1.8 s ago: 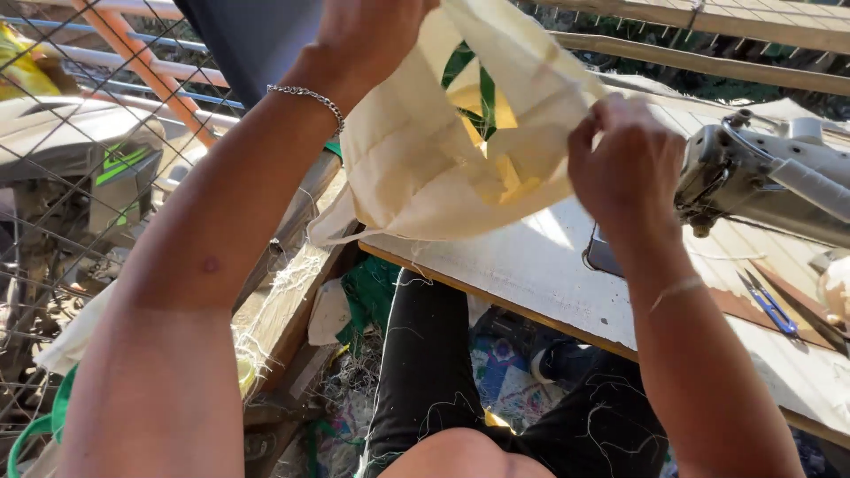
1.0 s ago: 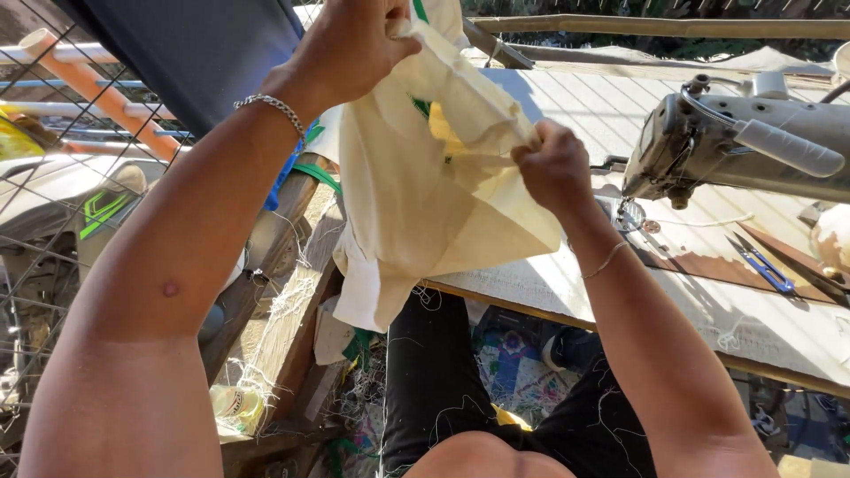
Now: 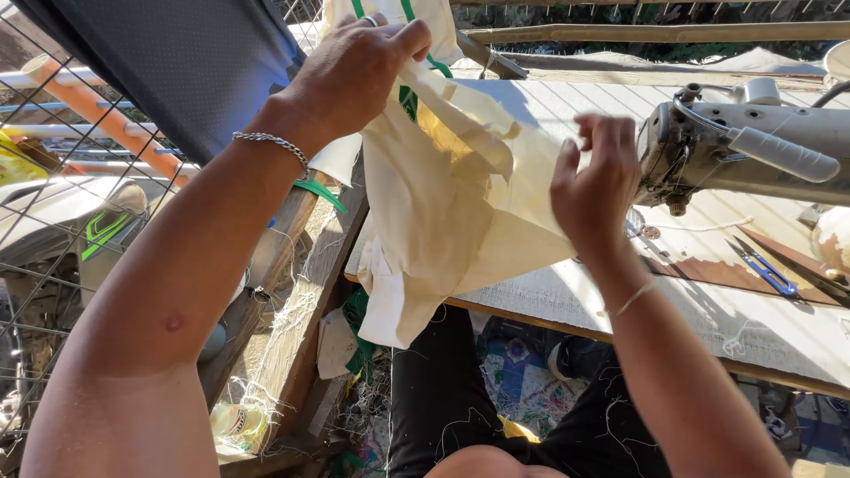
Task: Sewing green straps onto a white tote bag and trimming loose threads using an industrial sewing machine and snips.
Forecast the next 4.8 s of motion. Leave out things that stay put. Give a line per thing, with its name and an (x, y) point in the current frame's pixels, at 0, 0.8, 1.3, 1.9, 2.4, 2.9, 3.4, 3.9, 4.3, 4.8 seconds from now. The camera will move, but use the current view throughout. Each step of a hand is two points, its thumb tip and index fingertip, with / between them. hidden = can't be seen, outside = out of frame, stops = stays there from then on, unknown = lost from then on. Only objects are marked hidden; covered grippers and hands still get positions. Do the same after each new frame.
cream tote bag with green straps: (445, 206) (435, 209) (433, 218) (437, 222) (407, 215) (435, 222) (463, 214) (461, 214) (464, 188) (488, 191)
left hand: (384, 73)/(413, 59) (416, 75)/(382, 65) (374, 62)/(391, 54) (395, 69)/(389, 71) (349, 43)/(358, 41) (590, 166)/(582, 173) (598, 177)/(617, 164) (600, 172)/(614, 164) (610, 142)/(613, 127) (546, 225)/(548, 234)
right hand: (580, 146)/(577, 130) (511, 171)/(519, 192) (511, 150)/(528, 169) (524, 160)/(545, 182) (487, 181)/(487, 189) (573, 297)/(582, 285) (600, 294)/(610, 286) (601, 286)/(610, 276) (604, 250)/(610, 239) (606, 244)/(613, 238)

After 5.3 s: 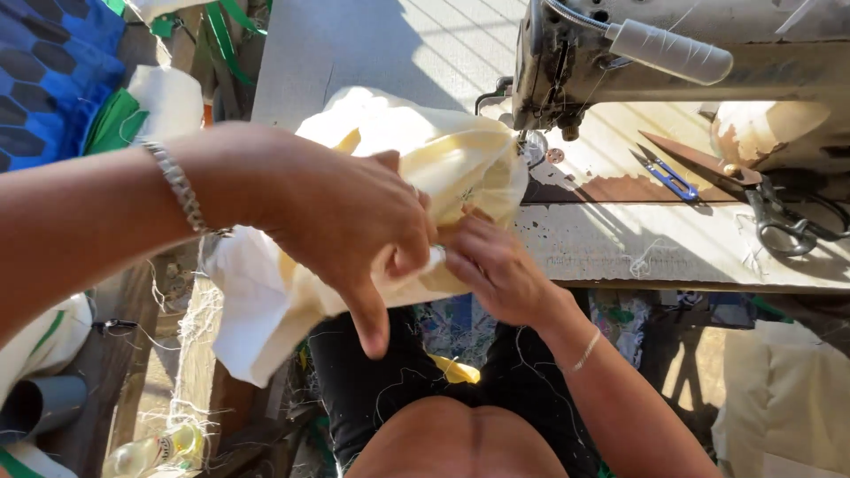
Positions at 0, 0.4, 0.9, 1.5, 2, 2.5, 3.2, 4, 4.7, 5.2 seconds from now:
cream tote bag with green straps: (392, 166) (423, 185) (447, 231) (395, 208) (386, 247) (385, 247) (386, 170) (370, 154) (406, 214) (414, 221)
left hand: (372, 345)/(381, 273) (402, 327)/(407, 295) (433, 329)/(393, 305) (380, 173)/(388, 118) (472, 247)/(491, 213) (476, 231)/(494, 212) (480, 140)/(496, 121) (296, 221)/(277, 162) (361, 197)/(402, 127) (397, 196)/(402, 198)
right hand: (446, 260)/(444, 266) (439, 327)/(442, 311) (486, 351)/(491, 344) (456, 347)/(456, 352) (504, 365)/(489, 366) (503, 345)/(490, 337) (512, 237)/(498, 238) (515, 194)/(509, 186) (499, 269)/(511, 241) (496, 299)/(493, 293)

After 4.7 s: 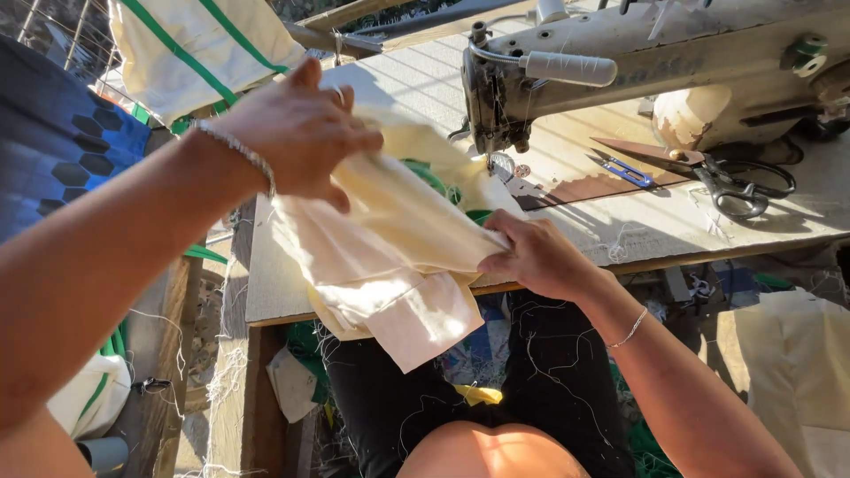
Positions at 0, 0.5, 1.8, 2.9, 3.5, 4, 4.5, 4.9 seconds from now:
cream tote bag with green straps: (392, 232) (397, 234) (348, 151) (342, 214) (348, 216) (344, 217) (351, 226) (345, 221)
left hand: (351, 221)/(376, 162) (378, 213)/(383, 215) (229, 171)/(228, 185) (449, 282)/(469, 256) (444, 263)/(434, 262) (414, 246)/(421, 251) (448, 260)/(451, 252) (446, 250)/(454, 241)
right hand: (481, 269)/(488, 244) (481, 293)/(477, 289) (467, 274)/(433, 273) (464, 316)/(454, 324) (489, 314)/(479, 315) (476, 310)/(466, 309) (505, 313)/(491, 313) (502, 297)/(487, 287)

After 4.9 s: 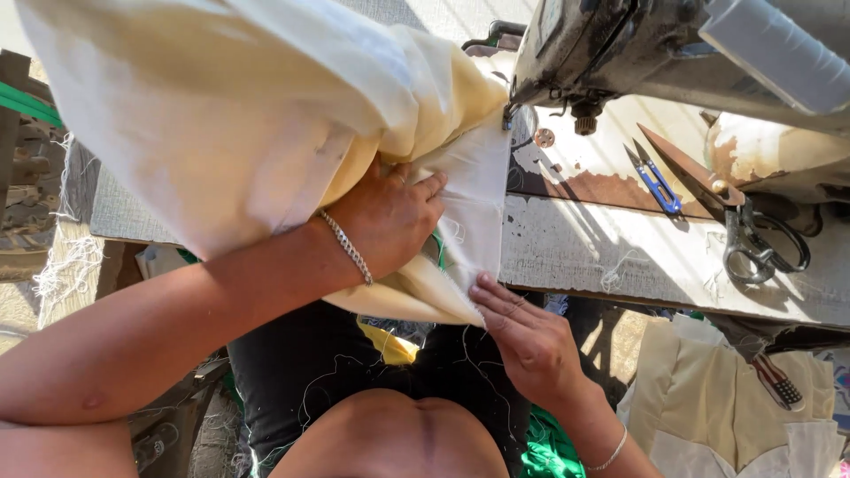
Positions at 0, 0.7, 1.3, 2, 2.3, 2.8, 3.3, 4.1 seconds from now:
cream tote bag with green straps: (286, 139) (341, 0) (216, 126) (348, 255) (324, 271) (360, 270) (369, 293) (353, 341)
left hand: (420, 218)/(431, 205) (437, 65)/(443, 82) (266, 339)/(273, 314) (450, 106)/(433, 75) (457, 243)/(457, 229) outside (292, 445)/(288, 352) outside/(432, 385)
right hand: (483, 321)/(468, 302) (491, 185)/(469, 177) (439, 228)/(448, 230) (446, 339)/(424, 318) (447, 346)/(424, 334) (444, 346)/(428, 340) (424, 353)/(439, 337) (449, 402)/(450, 416)

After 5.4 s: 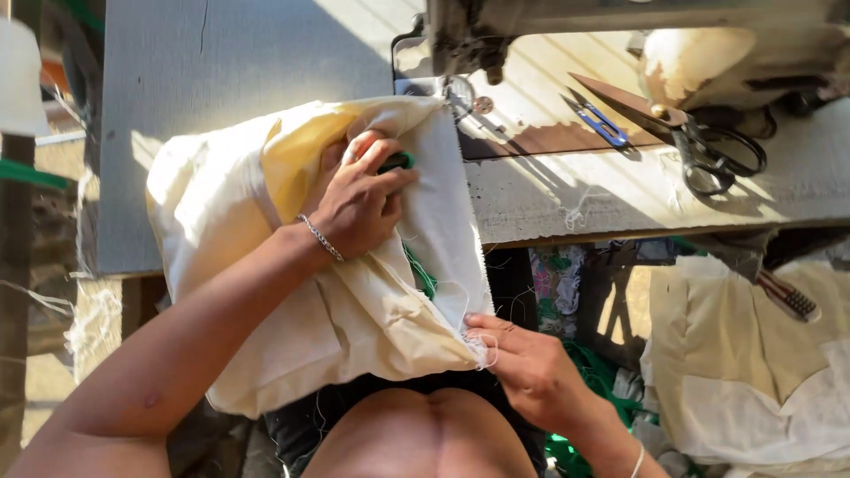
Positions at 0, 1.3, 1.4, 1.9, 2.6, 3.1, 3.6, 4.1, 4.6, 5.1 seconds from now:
cream tote bag with green straps: (319, 259) (293, 87) (291, 71) (229, 43) (196, 208) (219, 163) (192, 137) stops
white sewing thread: hidden hidden hidden hidden hidden (431, 134) (463, 118) (466, 126) (453, 61) (448, 67)
left hand: (395, 188)/(418, 176) (373, 15)/outside (368, 3)/outside outside (213, 106)/(242, 69) (240, 182)/(234, 119) (497, 42)/(462, 3) (455, 208)/(456, 222) (408, 303)/(405, 304) (415, 314)/(408, 314)
right hand: (490, 351)/(465, 348) (441, 163)/(428, 153) (436, 152)/(428, 152) (423, 147)/(401, 122) (346, 157)/(401, 118) (437, 143)/(449, 126) (450, 150)/(457, 143) (470, 130)/(465, 138) (456, 61)/(427, 86) (455, 73)/(424, 109)

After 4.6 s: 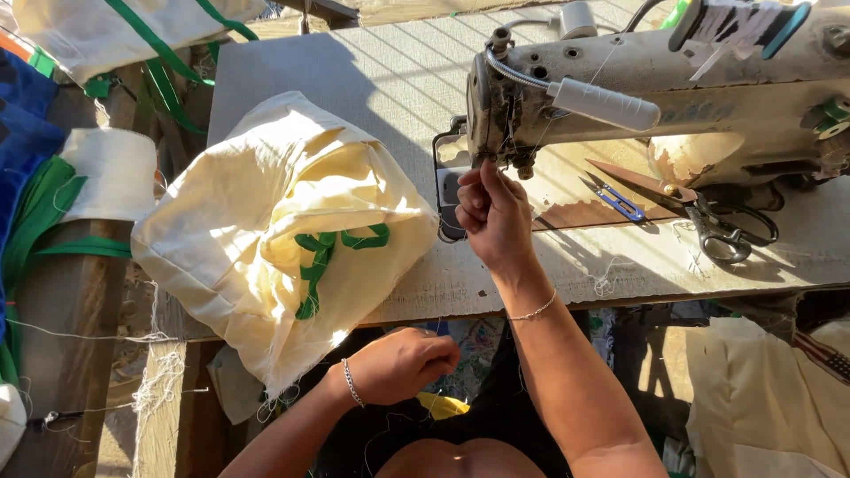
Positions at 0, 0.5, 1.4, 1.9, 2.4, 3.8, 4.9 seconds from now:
white sewing thread: (486, 166) (483, 172) (500, 286) (492, 269) (480, 247) (484, 183) (465, 176)
left hand: (451, 366)/(448, 367) (456, 376)/(450, 377) outside/(570, 470) unknown
right hand: (488, 166)/(465, 185) (488, 176)/(464, 203) unknown

